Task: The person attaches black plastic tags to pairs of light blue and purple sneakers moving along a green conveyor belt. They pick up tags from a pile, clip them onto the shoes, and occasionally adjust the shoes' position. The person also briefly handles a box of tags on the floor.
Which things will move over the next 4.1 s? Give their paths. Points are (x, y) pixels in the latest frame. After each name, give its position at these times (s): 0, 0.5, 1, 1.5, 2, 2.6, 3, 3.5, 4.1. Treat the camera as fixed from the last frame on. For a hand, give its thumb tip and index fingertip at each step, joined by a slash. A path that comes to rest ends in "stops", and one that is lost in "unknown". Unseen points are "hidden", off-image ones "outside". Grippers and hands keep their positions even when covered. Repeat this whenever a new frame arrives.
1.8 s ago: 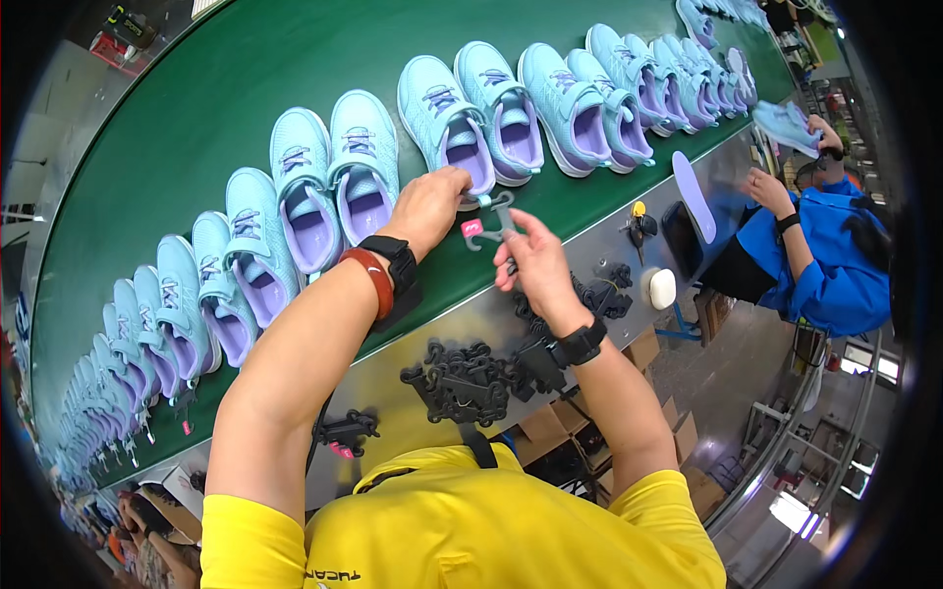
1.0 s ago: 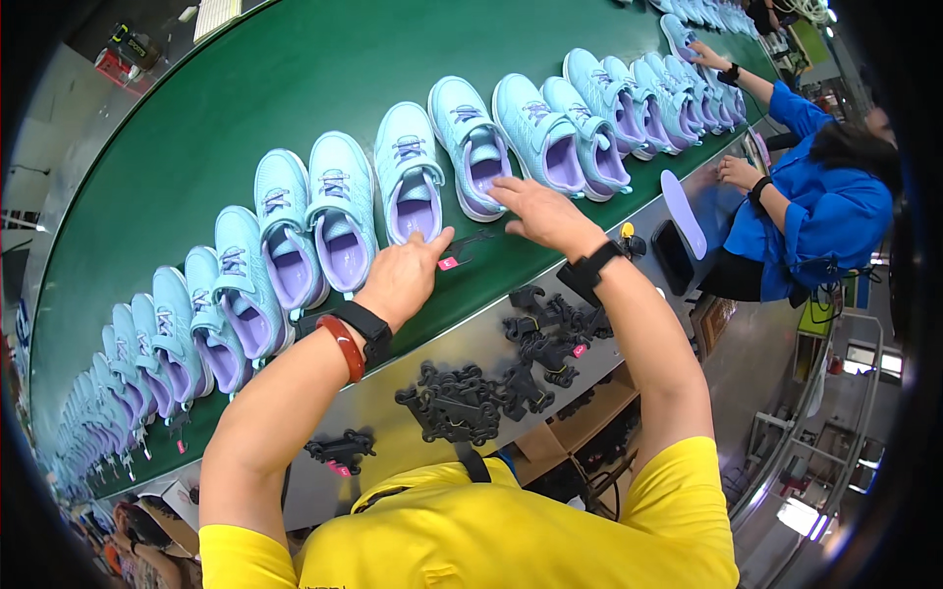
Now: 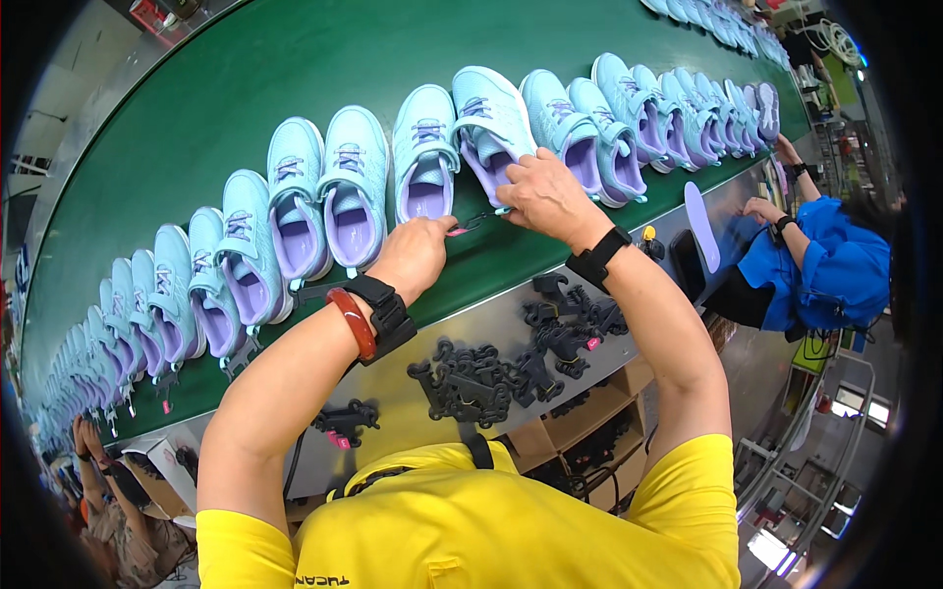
light blue and purple sneaker: (494, 135) (485, 151) (476, 149) stops
light blue and purple sneaker: (560, 133) (560, 133) (560, 133) (560, 133) (552, 136) (543, 136) (528, 140) (521, 141) (517, 136)
light blue and purple sneaker: (607, 140) (607, 140) (607, 140) (607, 140) (607, 140) (607, 140) (591, 145) (587, 135) (561, 133)
black plastic hanger tag with pink label: (471, 222) (465, 248) stops
black plastic hanger tag with pink label: hidden hidden hidden (435, 426) (574, 223) (573, 241) (570, 209) (567, 211) (562, 222)
left hand: (433, 240)/(449, 223) (417, 266)/(463, 231) (355, 261)/(382, 225) (449, 252)/(474, 230) (551, 200)/(564, 180) (565, 225)/(590, 202) (537, 217)/(552, 201) (533, 220)/(544, 208) (500, 193)/(530, 161)
right hand: (514, 213)/(511, 202) (514, 221)/(494, 201) (371, 415)/(364, 401) (437, 419)/(446, 402) (585, 227)/(580, 223) (575, 228)/(567, 237) (614, 215)/(613, 198) (594, 204)/(595, 201) (553, 301)/(547, 295)

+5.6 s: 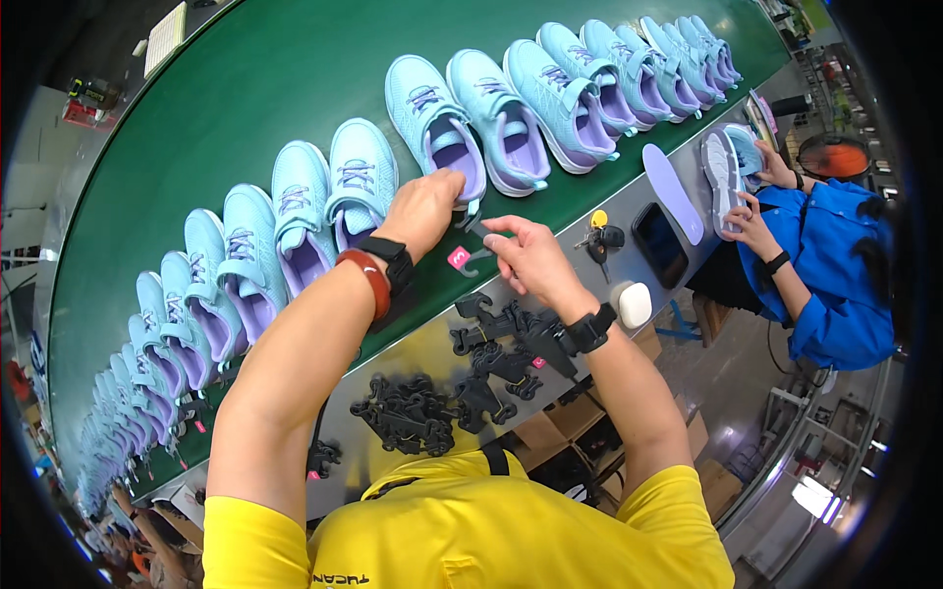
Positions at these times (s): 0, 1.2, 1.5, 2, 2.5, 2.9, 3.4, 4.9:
light blue and purple sneaker: (435, 128) (423, 146) (423, 145) (410, 139) (394, 151) stops
light blue and purple sneaker: (498, 121) (494, 119) (493, 118) (458, 138) stops
light blue and purple sneaker: (560, 106) (560, 106) (560, 106) (560, 106) (560, 106) (560, 106) (560, 106) (516, 122)
light blue and purple sneaker: (589, 81) (589, 81) (589, 81) (589, 81) (589, 81) (589, 81) (589, 81) (572, 106)
black plastic hanger tag with pink label: (476, 246) (484, 215) (482, 214) (457, 251) stops
black plastic hanger tag with pink label: hidden hidden hidden hidden hidden hidden (617, 194) (560, 186)
left hand: (450, 201)/(453, 194) (455, 230)/(456, 225) (457, 231)/(459, 222) (414, 232)/(431, 186) (265, 323)/(266, 291) (307, 309)/(319, 279) (549, 197)/(565, 163) (531, 202)/(540, 182)
right hand: (489, 241)/(482, 230) (519, 201)/(527, 180) (514, 202)/(518, 186) (535, 210)/(525, 191) (344, 448)/(342, 443) (354, 444)/(351, 435) (632, 206)/(630, 187) (595, 173)/(599, 154)

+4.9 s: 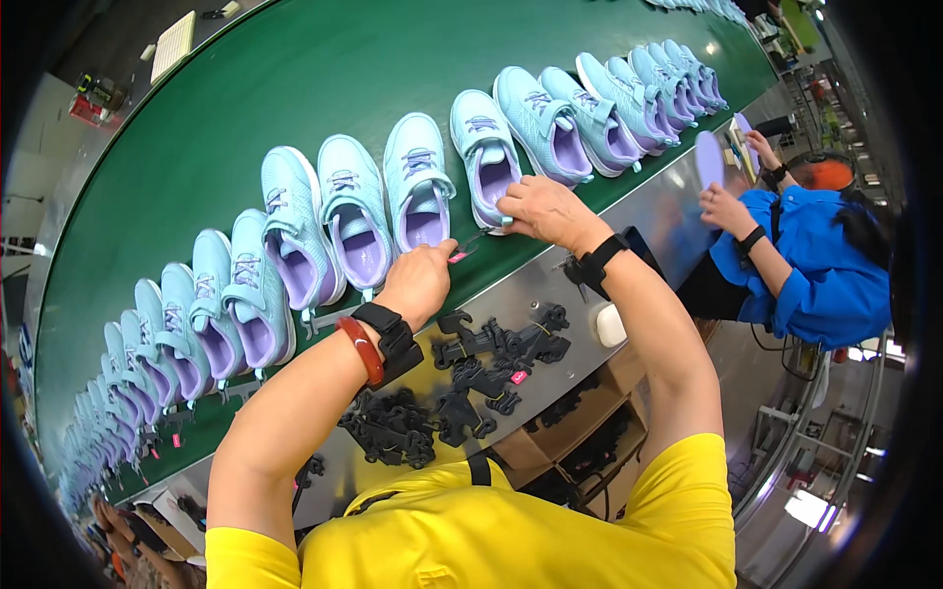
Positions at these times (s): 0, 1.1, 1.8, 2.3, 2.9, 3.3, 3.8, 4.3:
light blue and purple sneaker: (485, 159) (457, 166) stops
light blue and purple sneaker: (542, 124) (542, 124) (542, 124) (542, 124) (537, 127) (532, 133) (524, 133) (516, 137)
light blue and purple sneaker: (586, 121) (586, 121) (586, 121) (586, 121) (586, 121) (586, 121) (582, 124) (570, 132)
black plastic hanger tag with pink label: (470, 246) (452, 278) stops
black plastic hanger tag with pink label: hidden hidden hidden (544, 242) (568, 211) (549, 238) (558, 206) (550, 202)
left hand: (435, 266)/(449, 243) (306, 275)/(325, 231) (242, 361)/(251, 330) (454, 229)/(480, 206) (546, 193)/(556, 174) (531, 200)/(531, 195) (528, 212)/(542, 198) (527, 210)/(535, 199)
right hand: (512, 229)/(513, 210) (418, 420)/(421, 412) (331, 441)/(329, 437) (566, 277)/(556, 248) (586, 217)/(579, 203) (567, 226)/(554, 226) (630, 174)/(619, 161) (580, 193)/(584, 178)

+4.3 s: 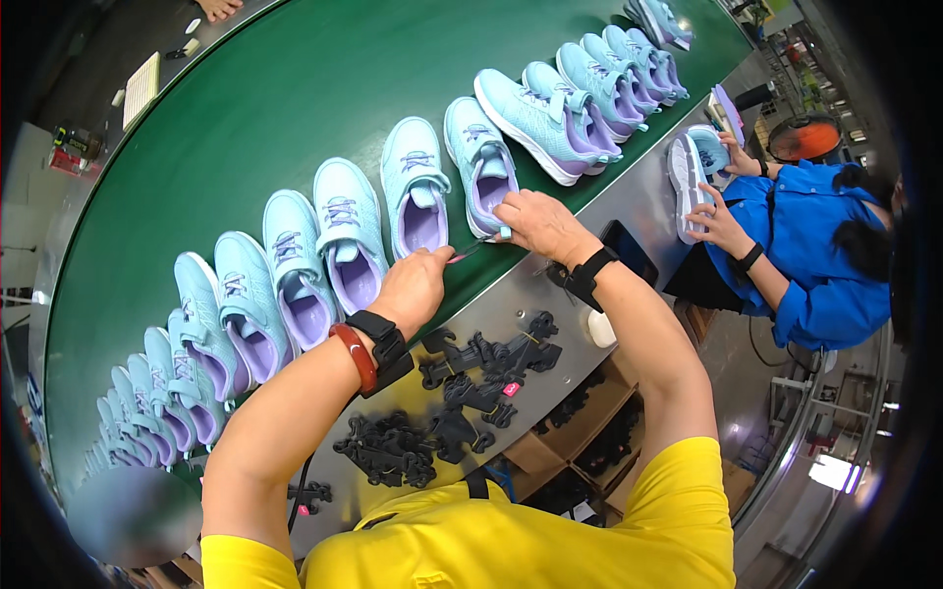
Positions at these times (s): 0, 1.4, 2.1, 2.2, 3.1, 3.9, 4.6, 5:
light blue and purple sneaker: (414, 188) (399, 212) stops
light blue and purple sneaker: (480, 166) (453, 192) stops
black plastic hanger tag with pink label: (469, 250) (452, 282) stops
bundle of black plastic hanger tags: (387, 449) (387, 449) (421, 394) (425, 394) (406, 436) (395, 480) (398, 483) (415, 481)
black plastic hanger tag with pink label: hidden hidden hidden hidden hidden hidden (397, 526) (376, 552)
left hand: (435, 270)/(447, 253) (297, 438)/(306, 420) (316, 511)/(323, 504) (318, 507)/(326, 499) (380, 474)/(366, 426) (403, 533)/(371, 479) (398, 539)/(368, 494) (422, 535)/(397, 487)
right hand: (503, 235)/(505, 218) (504, 364)/(490, 355) (452, 404)/(428, 374) (457, 400)/(435, 371) (424, 457)/(402, 446) (392, 508)/(375, 490) (410, 510)/(415, 504) (382, 528)/(386, 524)

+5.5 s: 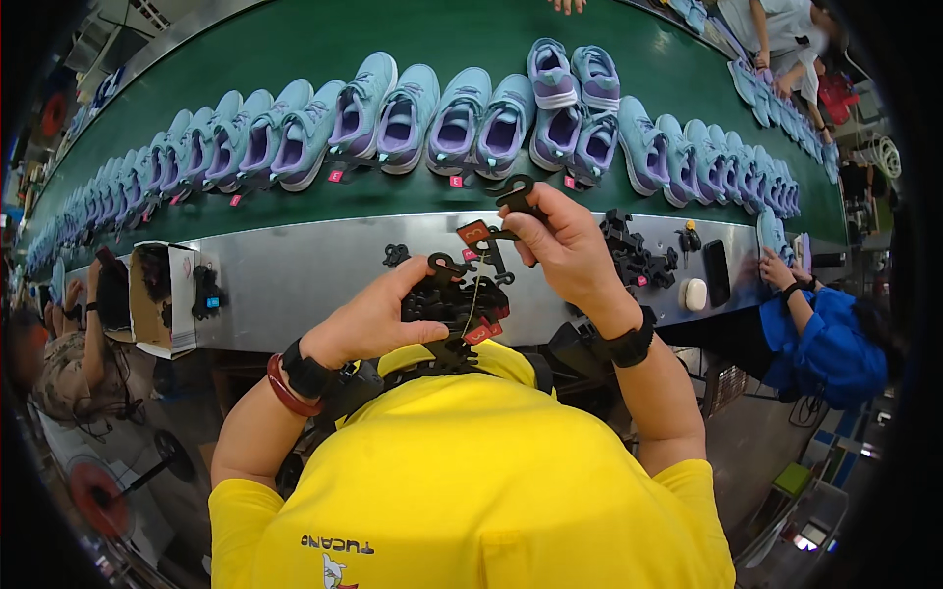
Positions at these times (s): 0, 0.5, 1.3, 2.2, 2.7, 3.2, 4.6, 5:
bundle of black plastic hanger tags: (455, 305) (474, 317) (509, 321) (548, 336) (558, 331) (565, 328) (548, 308) (541, 312)
black plastic hanger tag with pink label: (498, 221) (459, 232) (506, 246) (463, 234) (534, 249) stops
black plastic hanger tag with pink label: hidden hidden hidden hidden (631, 264) (618, 271) (654, 296) (663, 349)
left hand: (445, 335)/(455, 279) (461, 345)/(474, 286) (483, 352)/(497, 321) (513, 362)/(551, 342) (525, 353)/(557, 335) (540, 345)/(560, 325) (531, 301)/(522, 276) (528, 301)/(522, 273)
right hand: (508, 217)/(502, 217) (488, 231)/(483, 224) (570, 231)/(562, 231) (554, 214)/(548, 214) (583, 287)/(575, 277) (578, 313)/(574, 304) (614, 316)/(621, 309) (637, 344)/(636, 345)

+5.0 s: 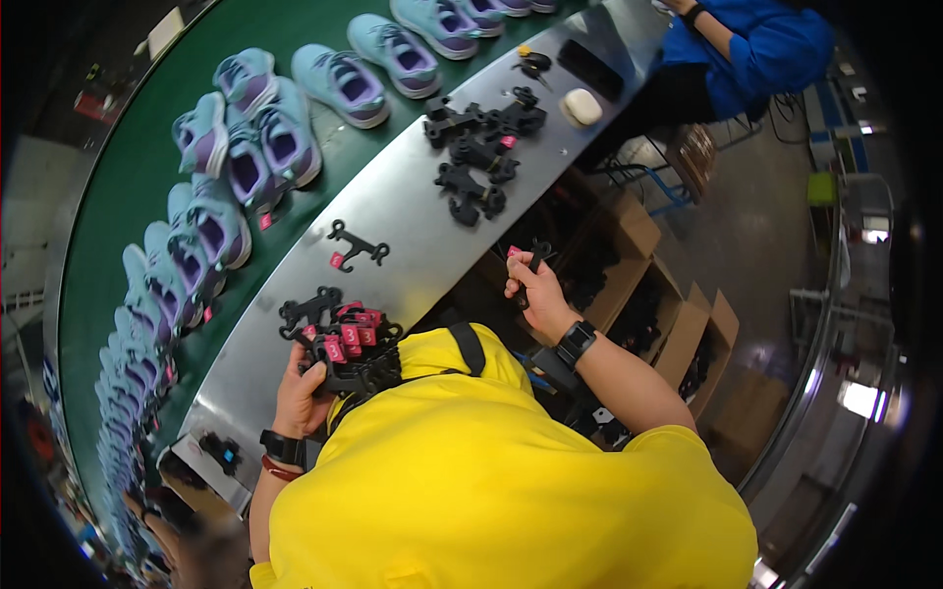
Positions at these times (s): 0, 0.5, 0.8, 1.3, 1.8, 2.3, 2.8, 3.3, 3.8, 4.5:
bundle of black plastic hanger tags: (354, 350) (338, 351) (338, 351) (361, 350) (311, 364) (307, 356) (332, 328) (338, 311) (318, 316) (337, 292)
black plastic hanger tag with pink label: (529, 267) (526, 293) (529, 290) (534, 284) (408, 297) (402, 270) (387, 239) stops
left hand: (322, 365)/(316, 327) (308, 365)/(297, 326) (311, 364)/(304, 328) (326, 363)/(323, 328) (299, 369)/(299, 341) (310, 352)/(317, 327) (323, 346)/(336, 318) (331, 314)/(353, 295) (327, 352)/(316, 301) (325, 380)/(304, 362)
right hand: (510, 263)/(511, 264) (517, 292)/(517, 297) (498, 277)/(498, 279) (538, 288)/(535, 289) (444, 300)/(434, 297) (430, 257)/(418, 247) (350, 322)/(340, 300) (363, 311)/(360, 290) (329, 300)/(300, 292) (318, 362)/(320, 356)

